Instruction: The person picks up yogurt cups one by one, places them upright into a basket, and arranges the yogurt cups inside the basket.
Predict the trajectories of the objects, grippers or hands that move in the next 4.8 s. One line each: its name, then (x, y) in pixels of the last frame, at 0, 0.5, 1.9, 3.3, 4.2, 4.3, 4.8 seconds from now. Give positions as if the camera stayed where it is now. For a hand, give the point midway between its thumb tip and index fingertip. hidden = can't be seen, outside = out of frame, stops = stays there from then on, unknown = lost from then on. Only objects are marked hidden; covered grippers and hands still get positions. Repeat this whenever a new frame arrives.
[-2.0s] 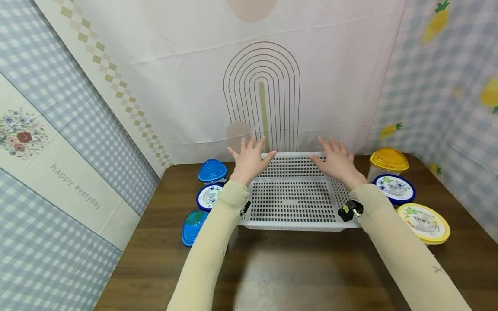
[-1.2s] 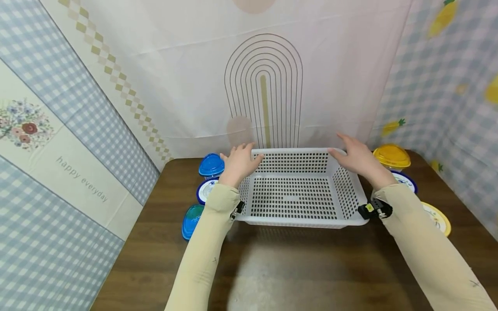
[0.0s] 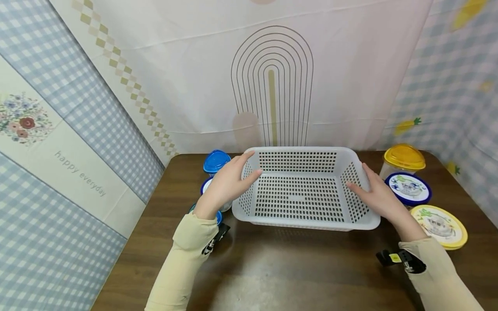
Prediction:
left hand: (259, 161) (251, 169) unknown

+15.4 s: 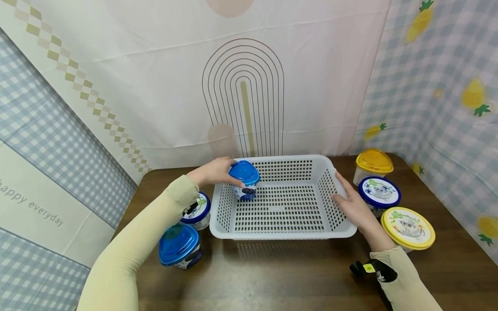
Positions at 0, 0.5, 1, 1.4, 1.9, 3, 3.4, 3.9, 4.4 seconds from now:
left hand: (242, 173) (243, 171) (241, 172) (242, 172) (241, 172) (234, 166) (227, 165) (218, 164) (209, 180)

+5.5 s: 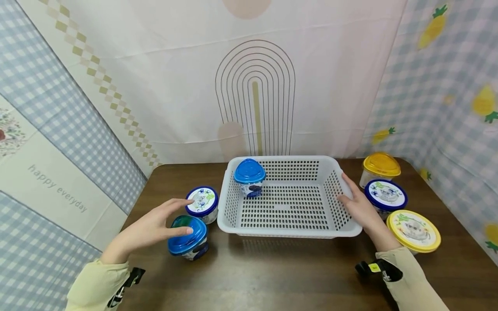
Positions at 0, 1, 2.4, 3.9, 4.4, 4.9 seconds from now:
left hand: (195, 215) (194, 232) (189, 229) (186, 230) (185, 230) (179, 226)

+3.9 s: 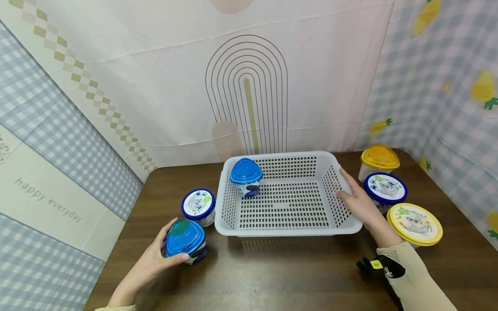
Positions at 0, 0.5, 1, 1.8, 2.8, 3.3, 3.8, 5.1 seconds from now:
yogurt cup with blue triangular lid and green patch: (186, 242) (185, 242) (178, 239) (160, 226) (154, 215) (166, 204) (182, 193) (234, 163)
left hand: (184, 234) (183, 234) (176, 231) (155, 219) (149, 206) (163, 197) (180, 185) (233, 156)

